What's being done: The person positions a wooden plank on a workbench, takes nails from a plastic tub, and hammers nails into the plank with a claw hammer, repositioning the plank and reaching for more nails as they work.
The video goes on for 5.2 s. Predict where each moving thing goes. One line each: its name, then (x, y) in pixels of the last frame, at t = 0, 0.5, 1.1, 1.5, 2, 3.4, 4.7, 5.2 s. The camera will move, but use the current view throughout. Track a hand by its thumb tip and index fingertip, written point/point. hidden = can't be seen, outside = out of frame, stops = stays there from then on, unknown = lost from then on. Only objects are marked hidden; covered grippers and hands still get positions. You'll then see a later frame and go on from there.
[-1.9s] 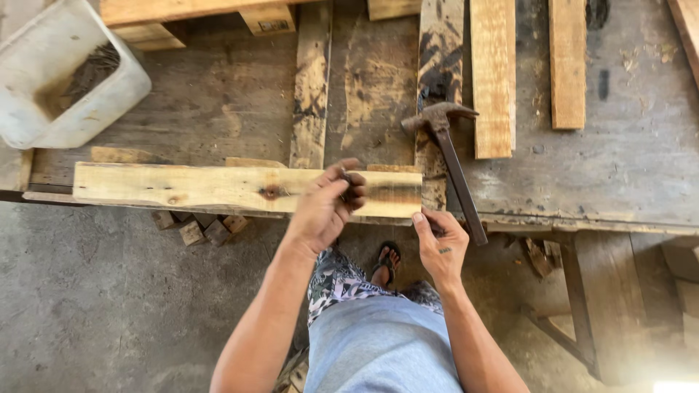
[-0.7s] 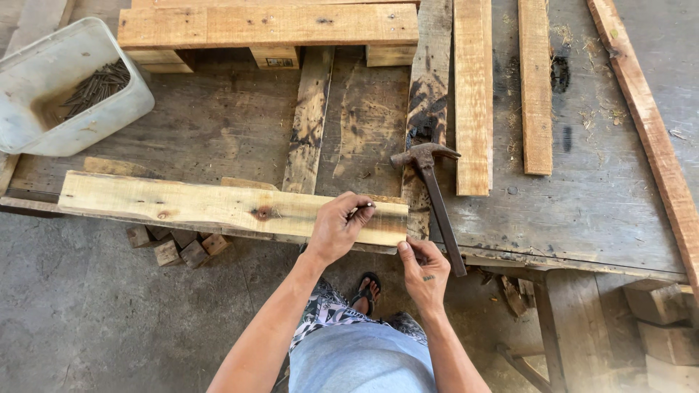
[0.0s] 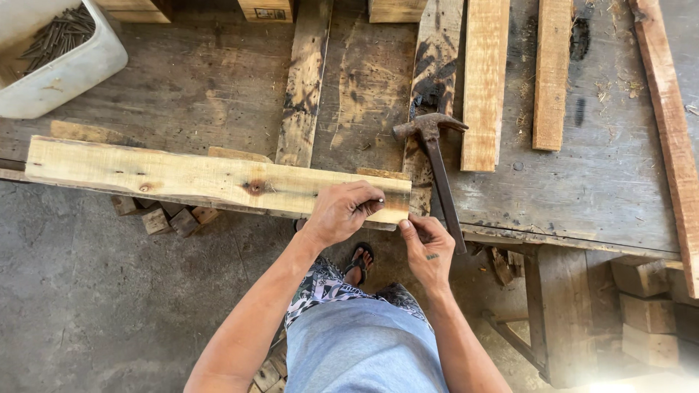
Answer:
claw hammer: (440, 172) (439, 171) (493, 207) (476, 248) (452, 240) (441, 250) (470, 262) (447, 255)
left hand: (382, 207)/(381, 199) (382, 206)/(382, 198) (381, 202)/(386, 190) (385, 208)/(387, 200) (382, 211)/(386, 203) (379, 189)/(371, 169) (380, 186)/(379, 167) (377, 178)/(370, 169)
right hand: (405, 225)/(407, 217) (433, 197)/(440, 185) (445, 237)/(460, 222) (456, 265)/(480, 242) (439, 267)/(455, 263) (428, 261)/(444, 240) (454, 272)/(456, 259) (432, 268)/(442, 241)

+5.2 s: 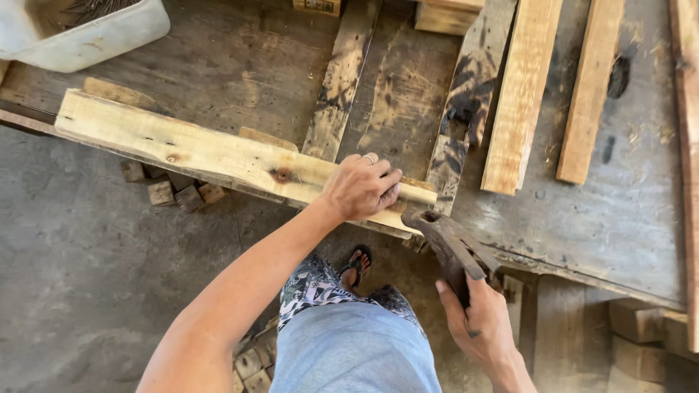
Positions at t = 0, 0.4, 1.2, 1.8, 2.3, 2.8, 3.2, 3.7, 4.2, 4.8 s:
claw hammer: (459, 273) (462, 263) (575, 299) (478, 256) (465, 231) (454, 209) (460, 240) (604, 380) (524, 276) (638, 322)
left hand: (399, 187)/(392, 177) (399, 190)/(392, 181) (401, 185)/(392, 179) (407, 183)/(393, 180) (396, 150)/(378, 157) outside (381, 154)/(367, 156) (385, 162)/(364, 174) (386, 159)/(368, 172) (389, 158)/(370, 172)
right hand: (441, 284)/(454, 259) (456, 285)/(473, 270) (508, 299)/(533, 277) (450, 265)/(462, 255) unknown

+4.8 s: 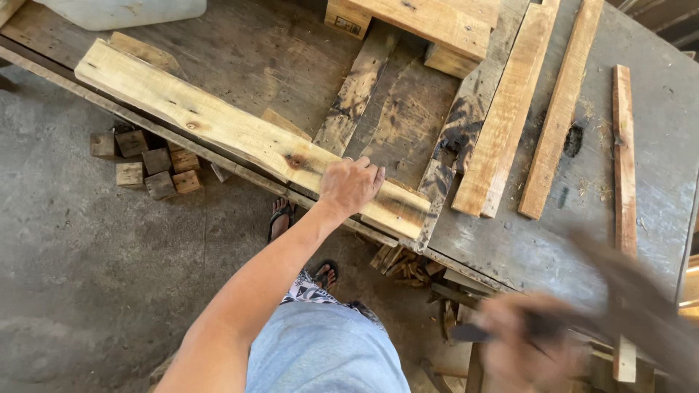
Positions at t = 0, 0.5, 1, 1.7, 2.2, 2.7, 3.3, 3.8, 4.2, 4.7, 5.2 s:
claw hammer: (579, 319) (502, 268) (419, 251) (434, 233) (333, 228) (196, 221) (177, 212) (159, 200) (151, 195) (148, 211) (124, 199)
pale knotted wooden plank: (260, 144) (260, 144) (260, 144) (260, 144) (260, 144) (262, 144) (265, 148) (259, 146) (254, 140) (254, 141) (244, 142)
left hand: (386, 170)/(364, 181) (387, 168)/(365, 179) (387, 167)/(369, 175) (1, 174)/(17, 180) (108, 32)/(113, 20) (146, 68)/(159, 65) (149, 71)/(160, 76) (141, 72)/(161, 75) (136, 69)/(159, 72) (133, 74)/(161, 76) (122, 80)/(155, 74)
right hand: (506, 303)/(516, 296) (463, 285)/(475, 285) (402, 269)/(412, 263) (401, 245)/(415, 237) unknown

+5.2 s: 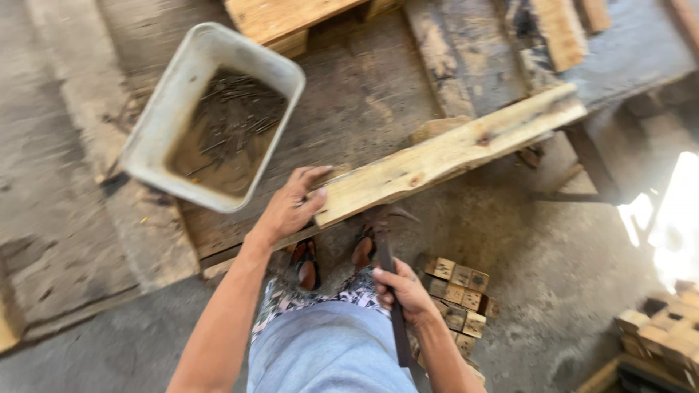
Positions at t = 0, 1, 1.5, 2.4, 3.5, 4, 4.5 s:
claw hammer: (387, 264) (406, 173) (370, 167) (363, 170) stops
small handful of nails: hidden hidden hidden hidden (293, 218) (295, 210) (297, 196)
left hand: (325, 194)/(327, 170) (326, 189)/(320, 169) (326, 186)/(319, 167) (321, 180)/(317, 166) (281, 204)/(288, 198) (297, 218)/(289, 196) (302, 197)/(301, 184)
right hand: (376, 271)/(381, 271) (382, 196)/(396, 177) (362, 189)/(376, 163) (360, 190)/(374, 176) stops

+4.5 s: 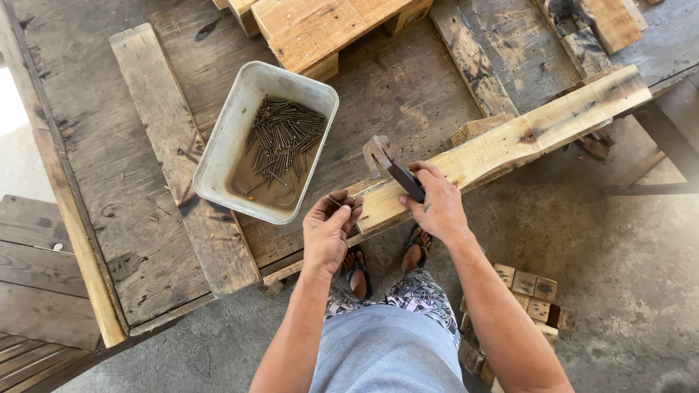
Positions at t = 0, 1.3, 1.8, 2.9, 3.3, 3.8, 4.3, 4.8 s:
claw hammer: (400, 176) (399, 174) (398, 175) (442, 198) (439, 242) (441, 241) (442, 236) (448, 239)
small handful of nails: (342, 205) (342, 215) (370, 206) (380, 212) hidden hidden hidden hidden
left hand: (347, 205)/(345, 194) (350, 217)/(354, 203) (378, 207)/(377, 201) (385, 210)/(388, 205) (385, 213)/(391, 205) (385, 213)/(393, 204) (374, 203)/(370, 185) (373, 200)/(363, 184)
right hand: (401, 198)/(413, 182) (402, 196)/(413, 181) (401, 196)/(414, 181) (428, 223)/(439, 211) (432, 274)/(444, 258) (435, 272)/(446, 269) (428, 252)/(445, 238) (429, 256)/(446, 250)

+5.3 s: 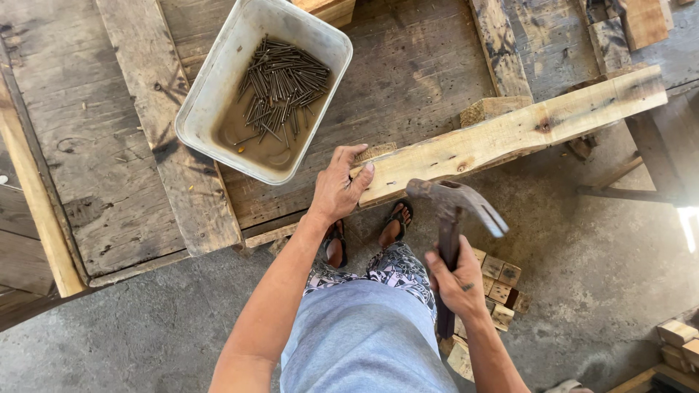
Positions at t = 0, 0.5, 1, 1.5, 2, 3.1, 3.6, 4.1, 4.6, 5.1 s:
claw hammer: (449, 238) (434, 261) (366, 251) (405, 265) (442, 245) (480, 222) (445, 236) (433, 232) (441, 227) (446, 225)
left hand: (372, 165)/(364, 148) (372, 163)/(364, 147) (370, 172)/(371, 150) (370, 170)/(374, 156) (369, 171)/(377, 155) (373, 172)/(380, 157) (375, 169)/(383, 156) (377, 169)/(385, 153) (381, 165)/(388, 150) (381, 163)/(388, 146)
right hand: (427, 252)/(437, 250) (421, 281)/(429, 266) (374, 274)/(378, 250) (403, 283)/(408, 262) (432, 249)/(431, 245) (462, 236)/(468, 230) (449, 224)/(435, 231) (438, 208)/(426, 217) (441, 210)/(432, 218) (447, 209)/(437, 218)

